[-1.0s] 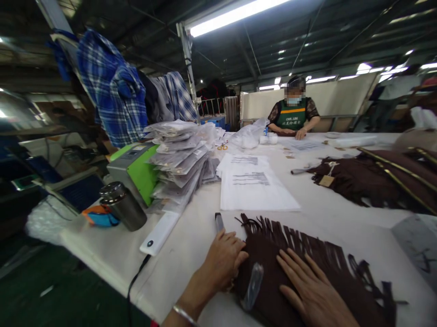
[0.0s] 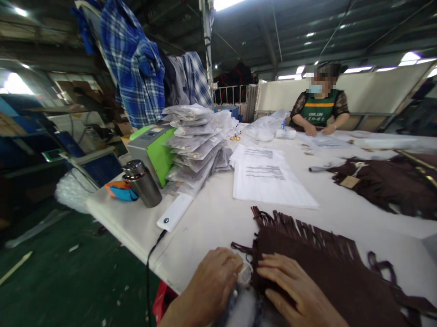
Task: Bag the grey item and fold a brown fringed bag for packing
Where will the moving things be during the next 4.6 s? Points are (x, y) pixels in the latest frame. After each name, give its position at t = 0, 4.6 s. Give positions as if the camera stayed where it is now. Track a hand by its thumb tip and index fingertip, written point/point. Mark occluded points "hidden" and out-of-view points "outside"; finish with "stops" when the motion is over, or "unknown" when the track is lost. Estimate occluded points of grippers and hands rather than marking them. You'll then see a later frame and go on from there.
brown fringed bag: (318, 280) (338, 307)
left hand: (235, 280)/(245, 271) (292, 234)/(295, 232)
right hand: (267, 292)/(257, 275) outside/(358, 325)

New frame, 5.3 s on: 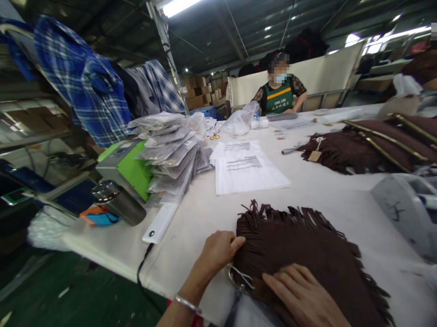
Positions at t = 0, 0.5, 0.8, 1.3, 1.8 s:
brown fringed bag: (299, 267) (292, 259) (285, 248) (285, 240) (285, 242)
left hand: (241, 237)/(234, 252) (238, 245)/(236, 253) (233, 237)/(232, 237) (259, 250)/(248, 218) (252, 224)/(253, 218)
right hand: (279, 292)/(266, 279) (299, 281)/(287, 251) (295, 263)/(287, 237) (253, 212)/(244, 208) (312, 228)/(305, 226)

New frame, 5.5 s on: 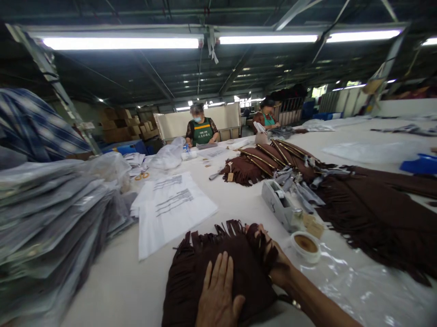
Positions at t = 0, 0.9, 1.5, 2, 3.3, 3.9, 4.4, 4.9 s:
brown fringed bag: (220, 280) (213, 292) (209, 290) (208, 293) (214, 291) (210, 289) (212, 289) (215, 289)
left hand: (230, 288)/(234, 259) (206, 263)/(207, 250) (208, 266)/(211, 253) (208, 266)/(212, 255) (212, 270)/(214, 257) (213, 271)/(215, 257) (213, 271)/(215, 257) (171, 275)/(169, 255)
right hand: (253, 225)/(239, 230) (241, 268)/(235, 266) (230, 297)/(205, 283) (225, 308)/(219, 313) (261, 274)/(246, 269) (226, 292)/(219, 299) (236, 263)/(227, 264) (250, 256)/(250, 232)

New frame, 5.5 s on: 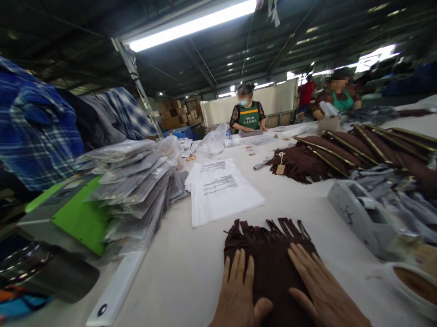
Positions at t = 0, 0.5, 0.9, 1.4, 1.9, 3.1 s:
brown fringed bag: (272, 280) (274, 276) (277, 277) (273, 276) (276, 275) (274, 261)
left hand: (269, 306)/(255, 261) (227, 243)/(230, 243) (237, 251)/(243, 251) (230, 237)/(237, 231) (239, 228)/(243, 226) (225, 235)/(233, 256)
right hand: (293, 288)/(291, 255) (276, 291)/(270, 256) (277, 290)/(270, 256) (275, 269)/(266, 250) (249, 291)/(239, 259) (310, 229)/(302, 240)

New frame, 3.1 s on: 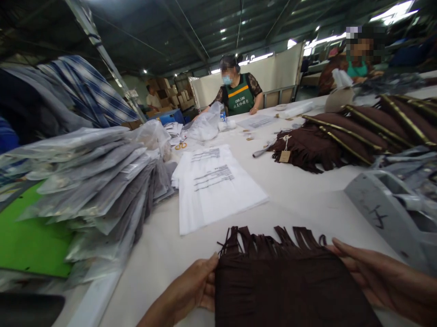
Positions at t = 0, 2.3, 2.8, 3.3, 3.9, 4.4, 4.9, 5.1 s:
brown fringed bag: (285, 291) (292, 285) (286, 297) (285, 308) (282, 305) (293, 321) outside outside
left hand: (218, 254)/(230, 276) (290, 271)/(301, 268) outside (281, 249)/(285, 251) (288, 251)/(288, 251) (288, 281)/(297, 280) (264, 326)/(275, 307) (247, 291)/(251, 257)

